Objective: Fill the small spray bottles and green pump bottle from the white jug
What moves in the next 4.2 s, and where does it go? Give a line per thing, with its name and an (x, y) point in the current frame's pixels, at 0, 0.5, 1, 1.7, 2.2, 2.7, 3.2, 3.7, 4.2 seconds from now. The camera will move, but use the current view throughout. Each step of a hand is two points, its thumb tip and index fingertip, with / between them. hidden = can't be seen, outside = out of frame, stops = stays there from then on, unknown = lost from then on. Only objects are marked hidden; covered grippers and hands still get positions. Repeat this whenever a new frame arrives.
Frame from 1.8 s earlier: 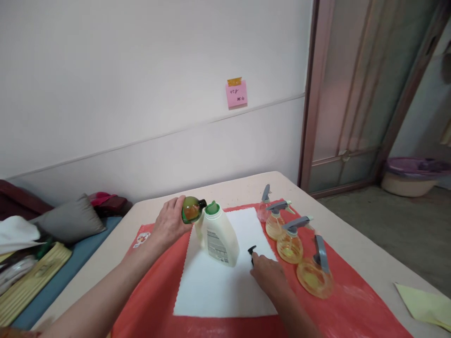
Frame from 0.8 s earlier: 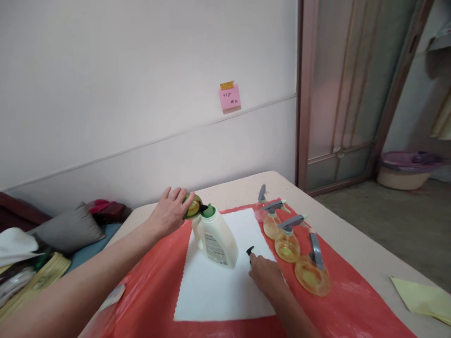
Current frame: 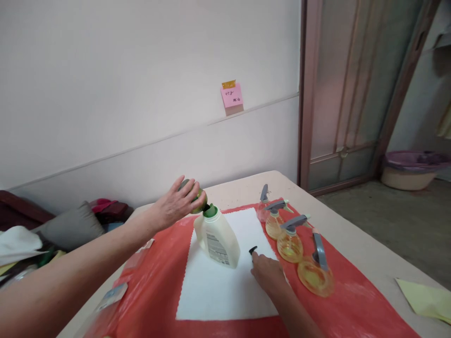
green pump bottle: (195, 197) (195, 193) (187, 213) (231, 292) (227, 288) (225, 288) (231, 290) (228, 289) (209, 280)
black pump head with tube: (254, 252) (254, 252) (253, 251) (260, 235) (243, 244) (223, 263) (227, 261) (226, 263) (198, 261)
left hand: (186, 201)/(206, 197) (187, 198)/(209, 196) (186, 221)/(179, 202) (230, 308)/(216, 275) (224, 300)/(212, 270) (222, 297)/(209, 269) (228, 308)/(215, 274) (232, 311)/(213, 273) (218, 286)/(193, 267)
right hand: (260, 265)/(256, 261) (260, 266)/(256, 261) (258, 264)/(255, 261) (256, 238)/(259, 235) (242, 252)/(245, 241) (220, 273)/(227, 263) (221, 267)/(225, 259) (219, 274)/(223, 263) (219, 277)/(222, 254)

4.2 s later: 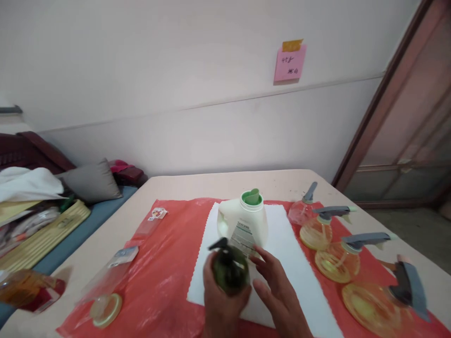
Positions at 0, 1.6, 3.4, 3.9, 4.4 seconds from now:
green pump bottle: (230, 271) (202, 208) stops
black pump head with tube: (223, 249) (199, 194) stops
yellow translucent spray bottle: (372, 308) (387, 315) hidden (252, 297) (218, 194)
gray spray head with peach trigger: (409, 286) (416, 286) (331, 253) (395, 253) (359, 248)
left hand: (242, 282)/(214, 253) outside/(364, 283) unknown
right hand: (255, 279)/(256, 250) (279, 317)/(281, 319) (345, 270)/(319, 279) (391, 255)/(351, 249) (344, 249)/(317, 244)

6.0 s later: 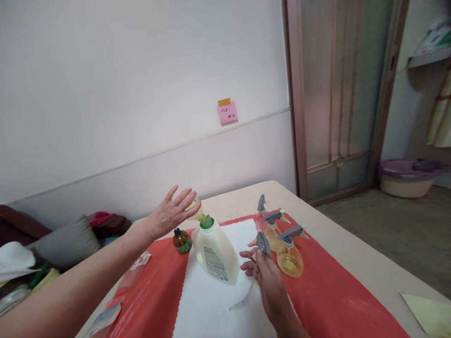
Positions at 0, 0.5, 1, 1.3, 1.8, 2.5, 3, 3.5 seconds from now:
yellow translucent spray bottle: (192, 207) (193, 211) (191, 283) (203, 285) (208, 297) (207, 302) (202, 300) (215, 308)
gray spray head with peach trigger: (263, 244) (265, 246) (270, 244) (257, 246) (231, 264) (221, 271) (230, 273) (232, 266)
left hand: (184, 208)/(199, 205) (178, 211)/(195, 203) (196, 286)/(180, 269) (203, 294)/(195, 270) (212, 315)/(203, 278) (212, 322)/(205, 281) (212, 309)/(202, 284) (203, 292)/(227, 299)
right hand: (257, 247)/(249, 252) (256, 247)/(254, 246) (262, 246)/(260, 246) (255, 247)/(253, 248) (224, 279)/(225, 271) (216, 290)/(217, 281) (223, 279)/(223, 277) (226, 275)/(229, 276)

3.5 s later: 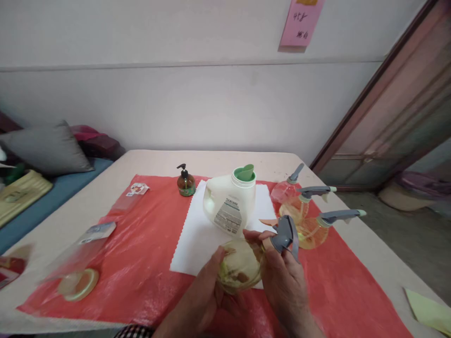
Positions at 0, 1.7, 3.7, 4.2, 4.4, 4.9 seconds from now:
yellow translucent spray bottle: (240, 265) (242, 271) (182, 200) stops
gray spray head with peach trigger: (285, 235) (266, 245) (176, 180) stops
yellow ribbed spray bottle: (311, 233) (311, 233) (312, 230) (294, 246) (285, 254) (257, 279)
gray spray head with green trigger: (339, 216) (339, 216) (332, 211) (317, 233) (303, 255) (334, 220)
left hand: (222, 243)/(242, 253) (255, 290)/(237, 245) (329, 245)/(306, 219) unknown
right hand: (264, 239)/(259, 238) (247, 260)/(245, 246) (338, 297)/(323, 279) (325, 269)/(337, 278) (264, 265)/(270, 259) (346, 224)/(318, 219)

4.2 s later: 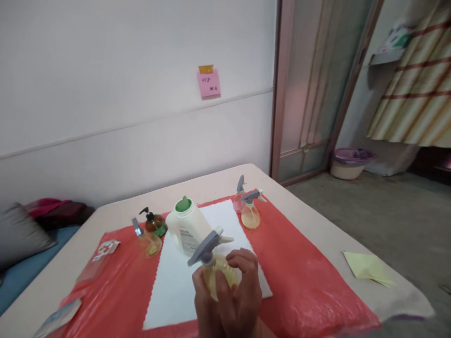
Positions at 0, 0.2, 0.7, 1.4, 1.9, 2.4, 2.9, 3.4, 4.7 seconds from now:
yellow ribbed spray bottle: (245, 250) (235, 261) (197, 299) (146, 216) (158, 204) (155, 192) (153, 186) (155, 184) (178, 269)
gray spray head with green trigger: (227, 237) (186, 263) (203, 229) (222, 229) (222, 227) (230, 226) (243, 226) (246, 226) (175, 239)
right hand: (220, 267)/(219, 271) (194, 282)/(194, 275) (252, 223)/(242, 224) (236, 228)/(232, 229) (233, 229)/(228, 231) (234, 229)/(228, 231) (235, 227)/(230, 229) (236, 227)/(230, 229) (219, 242)/(223, 237)

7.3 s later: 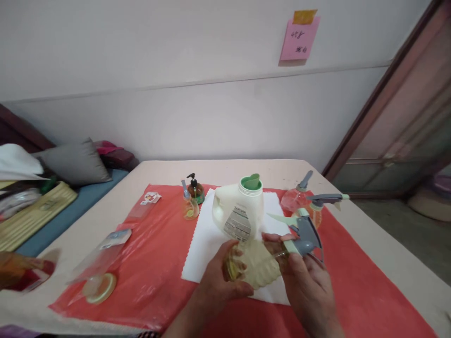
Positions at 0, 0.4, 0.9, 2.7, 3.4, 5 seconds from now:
yellow ribbed spray bottle: (253, 262) (210, 248) (180, 223) stops
gray spray head with green trigger: (238, 234) (220, 232) (171, 203) (171, 202) (171, 202) hidden
pale yellow textured spray bottle: (312, 216) (312, 216) (312, 216) hidden (247, 272) (205, 175)
gray spray head with green trigger: (326, 199) (326, 199) (326, 199) (303, 235) (371, 234) (346, 233)
left hand: (252, 289)/(239, 242) (216, 250)/(204, 231) (188, 222)/(177, 212) unknown

